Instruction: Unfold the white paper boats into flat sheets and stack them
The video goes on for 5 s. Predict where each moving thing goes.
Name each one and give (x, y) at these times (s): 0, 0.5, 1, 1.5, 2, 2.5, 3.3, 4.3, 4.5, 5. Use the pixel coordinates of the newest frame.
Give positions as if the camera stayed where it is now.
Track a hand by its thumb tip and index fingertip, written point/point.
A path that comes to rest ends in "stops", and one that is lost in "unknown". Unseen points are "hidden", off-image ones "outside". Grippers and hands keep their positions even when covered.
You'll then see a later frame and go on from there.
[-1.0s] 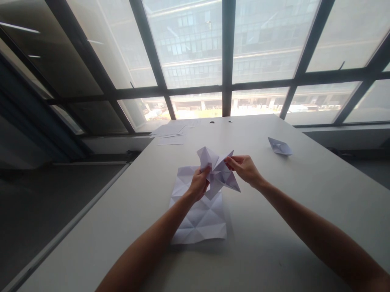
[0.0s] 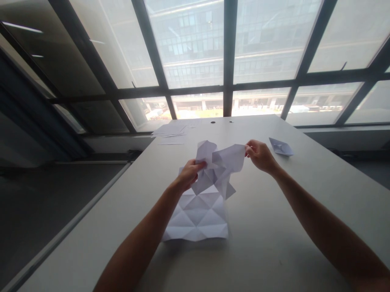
white paper boat / creased sheet: (218, 169) (216, 166) (219, 166) (219, 169) (219, 178) (226, 167) (220, 175) (189, 188) (184, 188) (183, 200)
left hand: (209, 164)/(208, 164) (208, 161)/(208, 160) (208, 160)/(208, 158) (207, 162)/(205, 161) (210, 170)/(210, 169) (202, 162)/(203, 161) (190, 155)/(190, 163) (172, 220)/(174, 218) (171, 215)/(172, 215) (182, 223)/(185, 225)
right hand: (246, 147)/(246, 152) (227, 168)/(223, 164) (229, 163)/(227, 165) (236, 160)/(233, 162) (229, 160)/(231, 166) (247, 146)/(249, 147) (239, 154)/(240, 158) (188, 154)/(186, 148) (197, 160)/(196, 155) (225, 192)/(212, 188)

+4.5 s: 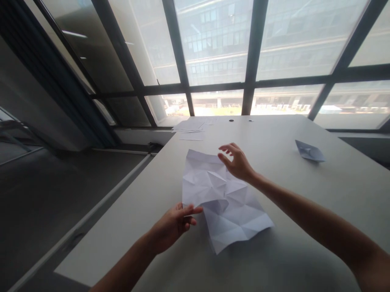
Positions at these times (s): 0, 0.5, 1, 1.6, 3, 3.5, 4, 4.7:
white paper boat / creased sheet: (210, 182) (216, 195) (233, 212) (223, 209) (222, 188) stops
small white paper boat / creased sheet: (310, 152) (310, 152) (310, 152) (310, 152) hidden (273, 153) (250, 174) (250, 182)
left hand: (196, 205)/(194, 206) (207, 214)/(208, 216) (226, 186)/(227, 183) (234, 206)/(235, 185) (240, 160)/(241, 158) (246, 162)/(242, 158) (237, 169)/(241, 167) (242, 167)/(242, 170)
right hand: (220, 156)/(219, 151) (248, 190)/(236, 185) (262, 214)/(244, 210) (229, 187)/(224, 175) unknown

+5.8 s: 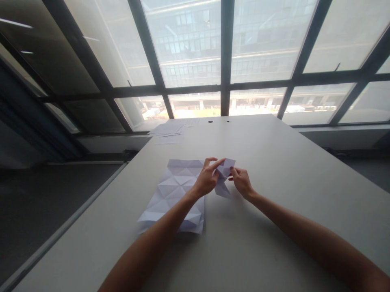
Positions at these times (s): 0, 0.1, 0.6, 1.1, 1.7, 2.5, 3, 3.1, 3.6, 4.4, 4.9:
small white paper boat / creased sheet: (224, 177) (224, 176) (221, 175) (225, 173) (227, 173) (223, 189) (225, 183) (225, 181) (225, 176) (224, 170) (220, 158)
left hand: (218, 173)/(224, 158) (217, 171)/(219, 154) (218, 164)/(220, 162) (222, 172)/(223, 157) (219, 168)/(221, 165) (226, 173)/(223, 170) (215, 165)/(215, 168) (210, 163)/(209, 165) (211, 163)/(204, 156) (208, 160)/(208, 167) (201, 154)/(200, 162)
right hand: (230, 165)/(225, 173) (232, 164)/(228, 171) (232, 166)/(229, 171) (227, 168)/(226, 177) (236, 170)/(242, 177) (226, 169)/(232, 179) (231, 167)/(236, 176) (231, 165)/(236, 174) (235, 158)/(235, 166) (240, 156)/(239, 163) (236, 160)/(235, 159)

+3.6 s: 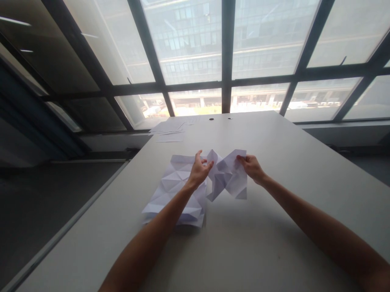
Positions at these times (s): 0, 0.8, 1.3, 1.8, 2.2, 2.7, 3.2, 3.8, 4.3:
small white paper boat / creased sheet: (227, 174) (226, 167) (222, 156) (216, 150) (217, 151) (208, 159) (182, 181) (187, 190) (181, 182)
left hand: (213, 160)/(205, 154) (210, 158)/(210, 165) (202, 152)/(202, 160) (199, 151)/(198, 159) (193, 149)/(193, 154) (179, 159)/(176, 153) (163, 213)/(163, 201) (189, 188)/(189, 175) (182, 180)/(183, 168)
right hand: (237, 155)/(237, 163) (242, 153)/(241, 160) (238, 157)/(237, 157) (233, 162)/(238, 169) (242, 157)/(246, 163) (238, 163)/(237, 166) (206, 153)/(205, 154) (187, 182)/(191, 170) (227, 171)/(229, 162)

